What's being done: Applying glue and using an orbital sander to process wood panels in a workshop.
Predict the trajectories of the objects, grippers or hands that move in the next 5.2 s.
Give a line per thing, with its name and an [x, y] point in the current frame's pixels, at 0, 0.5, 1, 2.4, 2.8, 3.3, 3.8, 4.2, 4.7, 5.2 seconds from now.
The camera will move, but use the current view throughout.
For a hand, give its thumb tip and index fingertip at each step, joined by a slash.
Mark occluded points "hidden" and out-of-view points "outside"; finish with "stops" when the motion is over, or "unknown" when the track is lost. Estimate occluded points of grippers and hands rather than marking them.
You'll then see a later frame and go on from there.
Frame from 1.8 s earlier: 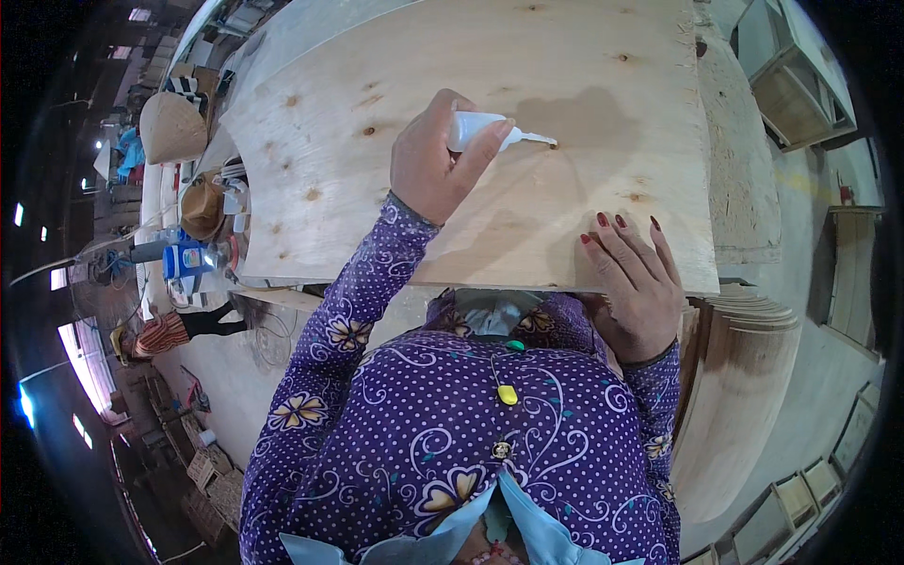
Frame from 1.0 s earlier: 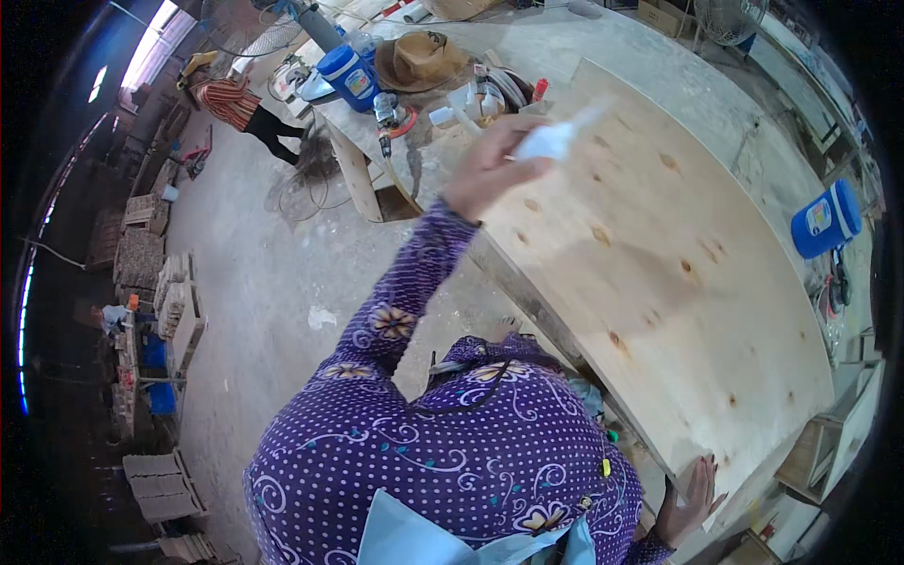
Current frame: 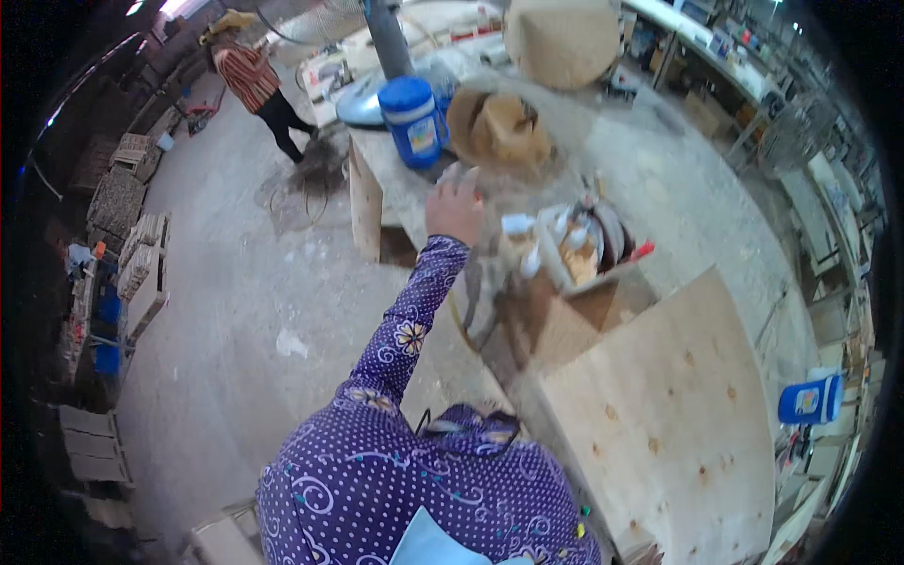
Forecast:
orbital sander with orange-red pad: [449, 202] [446, 205] [614, 341] [602, 401] [718, 494] [744, 552] outside outside [745, 543] [721, 554]
left hand: [481, 209]/[479, 173] [451, 201]/[440, 165] [594, 351]/[636, 313] [589, 408]/[637, 378] [679, 491]/[746, 450] [737, 547]/[758, 547] outside outside [740, 537]/[748, 549] [713, 552]/[729, 557]
right hand: [622, 547]/[657, 538] [619, 530]/[641, 503] [633, 564]/[654, 523] [618, 547]/[638, 527] [637, 564]/[658, 546] [631, 559]/[648, 546] stops

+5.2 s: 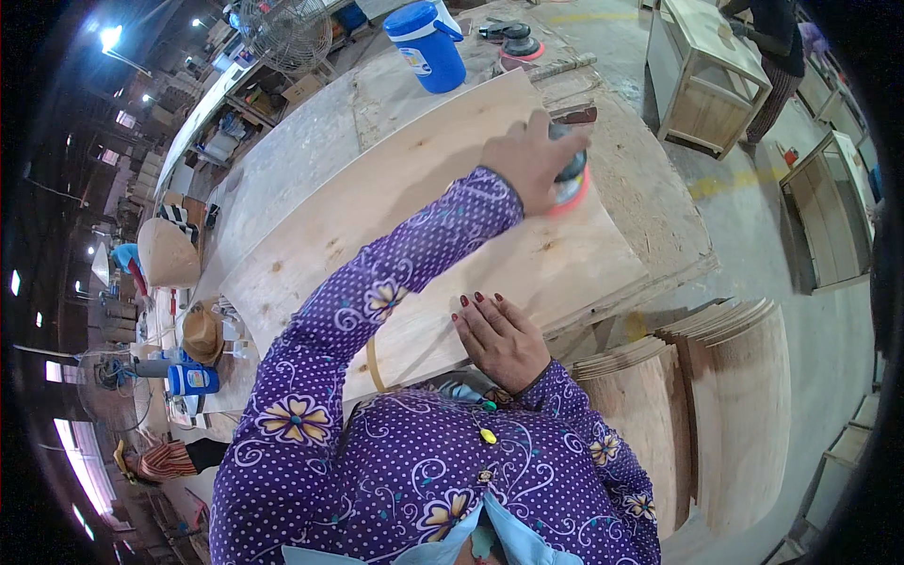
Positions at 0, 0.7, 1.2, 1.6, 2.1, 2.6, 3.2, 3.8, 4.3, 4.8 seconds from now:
orbital sander with orange-red pad: [565, 167] [371, 263] [275, 381] [282, 362] [279, 372] stops
curved plywood panel with knots: [431, 233] [431, 233] [431, 233] [431, 233] [540, 261] [542, 270] [539, 258] [529, 256] [501, 135] [530, 152]
left hand: [557, 185]/[582, 145] [363, 278]/[381, 236] [284, 385]/[254, 359] [288, 363]/[263, 346] [277, 354]/[248, 336] [379, 350]/[370, 330] [331, 380]/[324, 365] [273, 382]/[268, 366] [223, 237]/[232, 221] [235, 230]/[245, 212]
right hand: [476, 341]/[464, 315] [519, 327]/[500, 305] [682, 314]/[675, 283] [708, 300]/[709, 269] [657, 328]/[663, 291] [676, 326]/[664, 291] [809, 256]/[813, 241] [765, 185]/[748, 174] [764, 78]/[762, 81] [810, 145]/[774, 134]

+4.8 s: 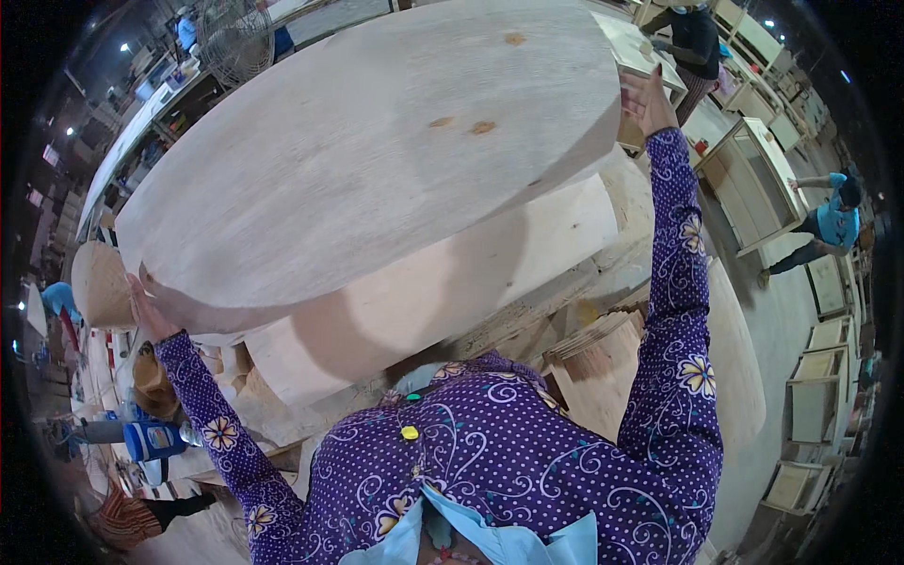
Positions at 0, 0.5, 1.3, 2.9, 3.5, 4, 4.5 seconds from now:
curved plywood panel with knots: [388, 162] [305, 187] [271, 258] [298, 375] [356, 360] [347, 373] [340, 381]
left hand: [132, 282]/[139, 265] [128, 283]/[154, 259] [201, 237]/[210, 226] [394, 514]/[395, 515] [376, 514]/[373, 511] [381, 507]/[380, 506] [364, 421]/[357, 408]
right hand: [654, 67]/[616, 74] [638, 77]/[618, 72] [746, 131]/[725, 121] [458, 321]/[463, 303] [385, 358]/[389, 344] [397, 358]/[390, 335] [428, 343]/[423, 315]

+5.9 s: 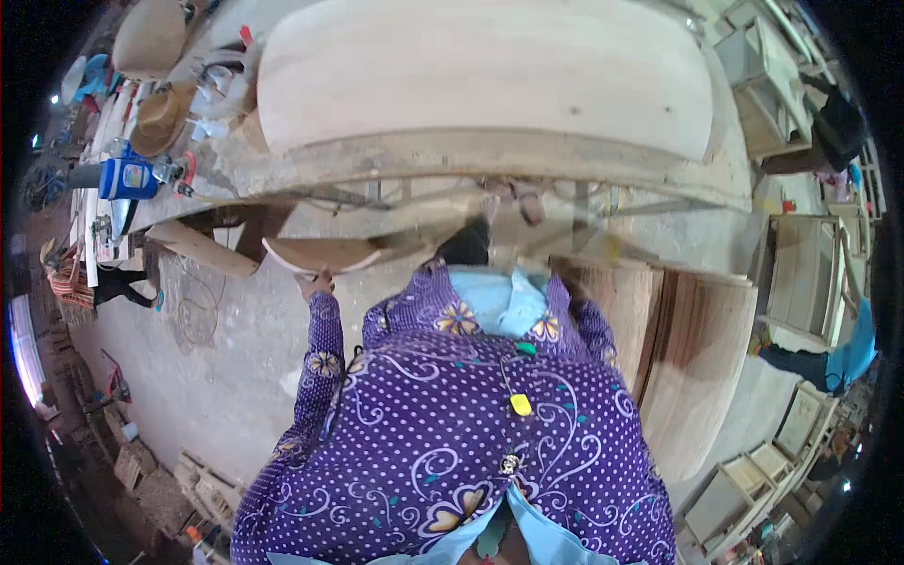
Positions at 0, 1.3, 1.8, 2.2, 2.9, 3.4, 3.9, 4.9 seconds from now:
curved plywood panel with knots: [322, 257] [349, 243] [338, 251] [339, 252] [347, 245] [349, 240] [349, 249] [339, 264]
left hand: [327, 267]/[294, 275] [340, 245]/[308, 249] [345, 249]/[310, 254] [346, 253]/[310, 259] [345, 250]/[311, 255] [344, 245]/[307, 251] [343, 241]/[308, 244] [229, 159]/[240, 142]
right hand: [556, 281]/[553, 280] [584, 253]/[592, 234] [672, 185]/[691, 190] [674, 186]/[692, 191] [669, 186]/[687, 187] [671, 189]/[690, 188] [536, 353]/[541, 346] [380, 260]/[392, 232]

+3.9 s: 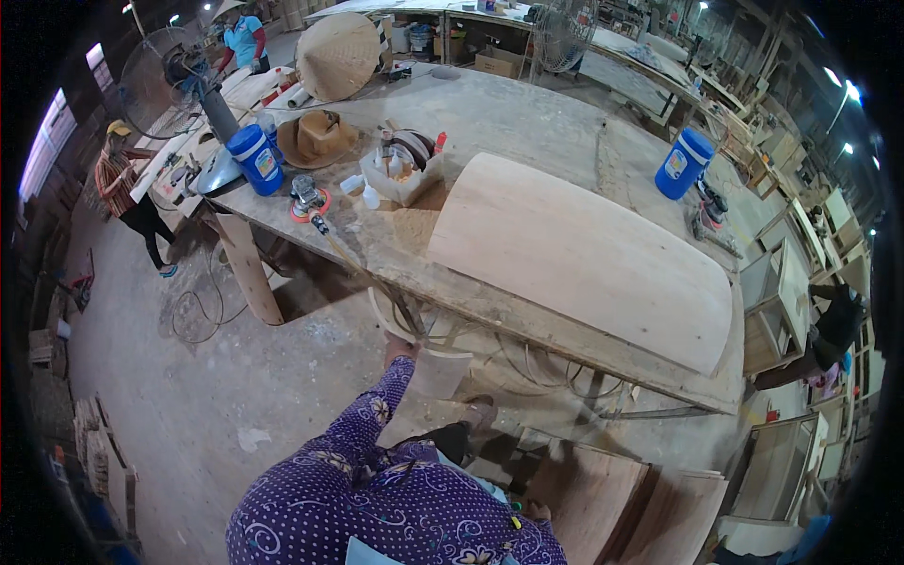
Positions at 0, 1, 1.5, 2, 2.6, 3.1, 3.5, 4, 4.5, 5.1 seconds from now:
curved plywood panel with knots: [421, 353] [412, 360] [417, 349] [407, 359] [413, 358] [385, 342] [369, 330] [365, 326] [375, 337] [375, 337]
left hand: [421, 344]/[387, 329] [410, 229]/[420, 222] [428, 170]/[425, 169] [395, 233]/[388, 236] [405, 351]/[405, 350] [426, 358]/[428, 357] [415, 347]/[414, 342] [402, 346]/[409, 339] [395, 373]/[420, 350] [391, 377]/[418, 352]
right hand: [527, 499]/[531, 496] [453, 374]/[473, 358] [449, 377]/[466, 368] [444, 389]/[468, 360] [447, 382]/[490, 375] [464, 374]/[470, 372] [448, 365]/[455, 362] [446, 366]/[453, 362] [451, 367]/[455, 363] [446, 362]/[450, 347]

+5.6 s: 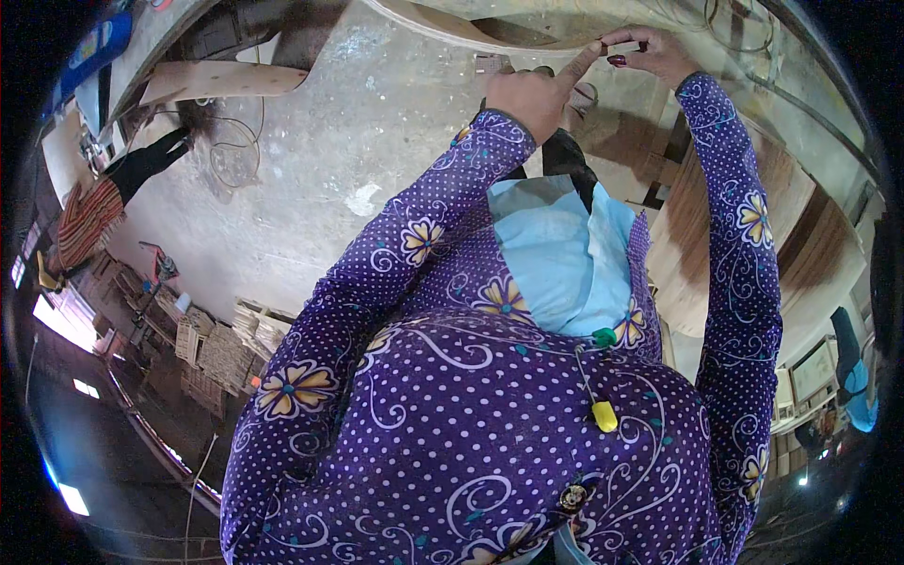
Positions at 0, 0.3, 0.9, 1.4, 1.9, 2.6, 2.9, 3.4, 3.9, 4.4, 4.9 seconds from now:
small white glue bottle with nozzle: hidden hidden hidden hidden hidden hidden outside [524, 79] [540, 95] [544, 97] [547, 98]
curved plywood panel with knots: [480, 34] [480, 41] [474, 43] [465, 39] [475, 49] [500, 57] [498, 54] [469, 39] [473, 44] [473, 45] [480, 48]
left hand: [562, 104]/[595, 50] [580, 101]/[608, 48] [560, 107]/[581, 52] [549, 110]/[562, 50] [518, 111]/[528, 52] outside unknown
right hand: [623, 58]/[606, 41] [606, 62]/[585, 45] [596, 65]/[574, 44] [597, 63]/[574, 46] [603, 70]/[580, 52] [614, 89]/[607, 80] [601, 78]/[592, 66] [596, 73]/[582, 54] [605, 65]/[582, 48] [605, 64]/[583, 50] [612, 68]/[589, 53]

